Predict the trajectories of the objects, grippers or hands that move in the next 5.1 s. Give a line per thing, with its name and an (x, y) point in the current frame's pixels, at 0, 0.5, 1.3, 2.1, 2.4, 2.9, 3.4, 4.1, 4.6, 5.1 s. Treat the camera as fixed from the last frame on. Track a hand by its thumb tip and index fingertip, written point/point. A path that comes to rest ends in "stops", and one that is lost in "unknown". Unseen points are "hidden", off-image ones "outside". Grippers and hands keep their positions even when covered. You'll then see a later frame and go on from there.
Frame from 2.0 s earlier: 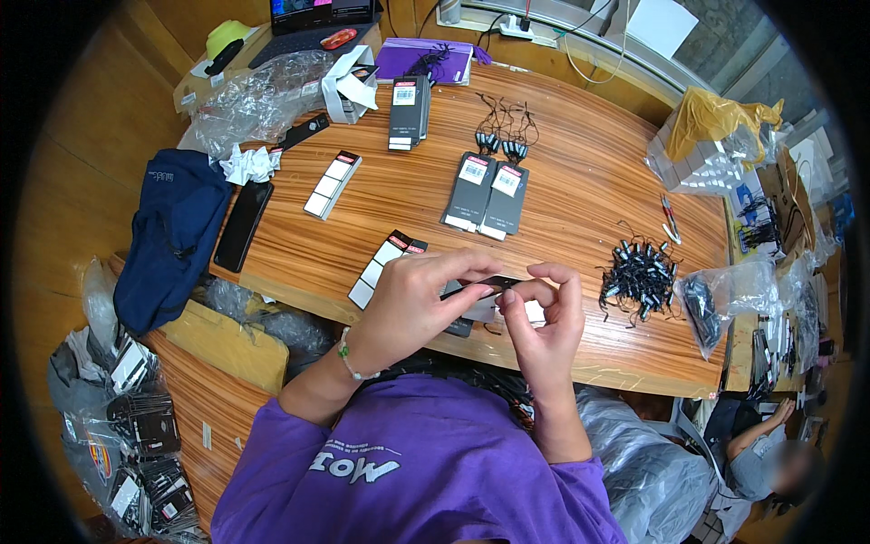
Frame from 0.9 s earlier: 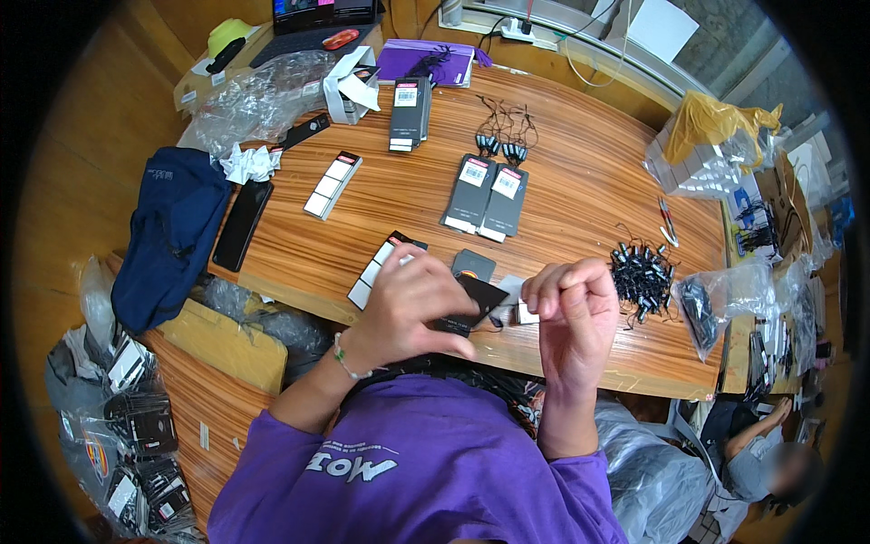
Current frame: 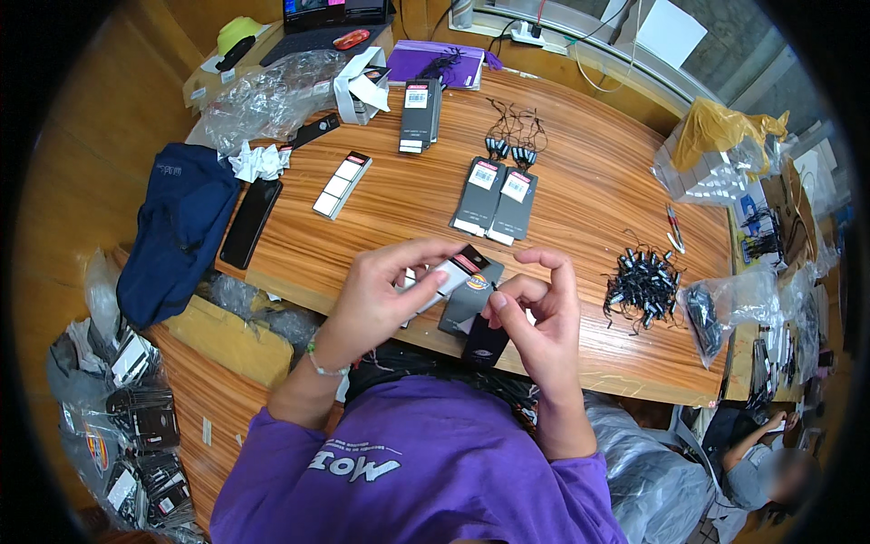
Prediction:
dark gray hang tag with barcode label: (485, 340) (483, 336) (467, 332) (492, 308) (494, 318) (473, 295) (474, 298) (460, 319) (460, 317) (493, 334)
black string with plastic seal: (495, 292) (513, 284) hidden (492, 306) (494, 304) (471, 270) (482, 279) (480, 296) (480, 287) (521, 235)
narrow tag with white squares: (443, 279) (485, 285) (459, 255) (465, 291) (458, 310) hidden hidden hidden hidden (463, 315)
left hand: (443, 276)/(449, 248) (478, 295)/(497, 272) (471, 301)/(500, 288) (478, 305)/(473, 282) (494, 320)/(485, 288) (480, 284)/(476, 272) (488, 294)/(480, 284) (485, 313)/(479, 307) (485, 303)/(483, 296) (501, 323)/(472, 239)
right hand: (499, 298)/(518, 258) (518, 292)/(540, 256) (525, 284)/(520, 282) (602, 249)/(590, 243) (604, 251)/(593, 246) (528, 285)/(535, 258) (502, 296)/(519, 269) (493, 309)/(507, 281) (492, 296)/(497, 285) (521, 251)/(501, 266)

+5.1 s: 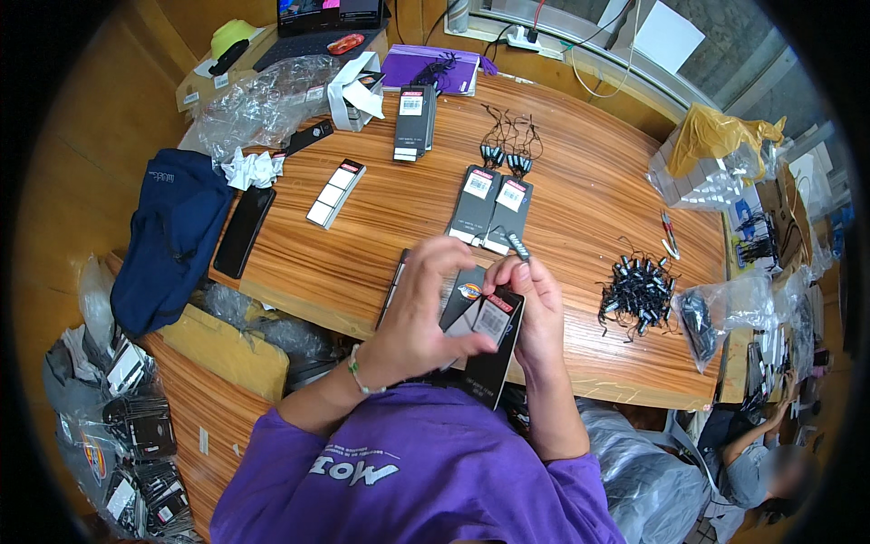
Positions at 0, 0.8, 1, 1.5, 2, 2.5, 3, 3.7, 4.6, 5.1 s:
dark gray hang tag with barcode label: (489, 347) (468, 345) (476, 344) (470, 252) (473, 211) (477, 201) stops
black string with plastic seal: (518, 248) (549, 292) (553, 297) (537, 173) (504, 141) (495, 160) stops
narrow tag with white squares: (459, 330) (446, 371) (443, 381) hidden hidden hidden hidden hidden hidden hidden
dark gray logo hang tag: (465, 295) (465, 295) (465, 295) (465, 295) (465, 295) (465, 295) (472, 294) (510, 319) (548, 302) (589, 303)
small barcode tag: (531, 318) (531, 318) (531, 318) (531, 318) (531, 318) (531, 318) (532, 316) (510, 313) (546, 315) (587, 317)
black string with plastic seal: hidden hidden hidden hidden hidden hidden hidden hidden (650, 304) (587, 297)
left hand: (497, 337)/(469, 254) (497, 374)/(497, 293) (503, 374)/(514, 325) (492, 212)/(501, 205) (481, 181)/(479, 172) (481, 193)/(478, 163) (467, 311)/(472, 268) (500, 316)/(508, 289) (530, 312)/(538, 306) (570, 315)/(582, 311)
right hand: (518, 265)/(498, 279) (543, 301)/(521, 302) (589, 277)/(557, 280) (588, 114)/(564, 127) (534, 82)/(521, 96) (507, 105)/(505, 112) (536, 322)/(540, 290) (520, 312)/(524, 302) (645, 307)/(648, 298) (595, 303)/(595, 292)

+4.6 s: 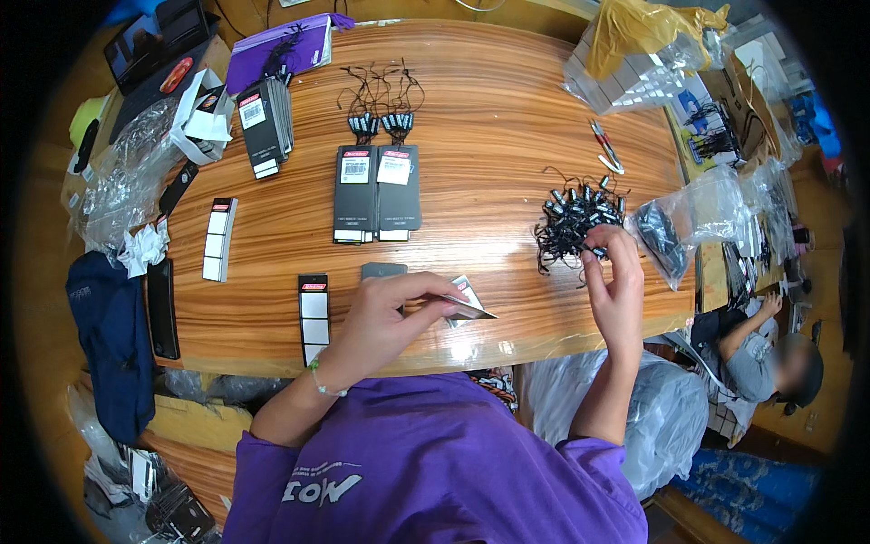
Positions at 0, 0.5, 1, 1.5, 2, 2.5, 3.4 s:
dark gray logo hang tag: (455, 307) (503, 305) (473, 313) (443, 316) (396, 286) (365, 264) (376, 260)
small barcode tag: (465, 309) (511, 307) (489, 315) (465, 319) (418, 277) (388, 250) (393, 248)
black string with plastic seal: (595, 252) (508, 278) (498, 292) (474, 292) (511, 249) (401, 278) (433, 326)
left hand: (446, 310)/(453, 301) (491, 307)/(503, 300) (479, 316)/(490, 305) (453, 322)/(464, 310) (397, 280)/(405, 262) (378, 256)/(372, 241) (388, 260)/(387, 250)
right hand: (590, 256)/(593, 245) (521, 280)/(518, 268) (510, 298)/(515, 283) (562, 235)/(560, 233) (521, 255)/(531, 215) (411, 265)/(418, 242) (414, 259)/(414, 238)

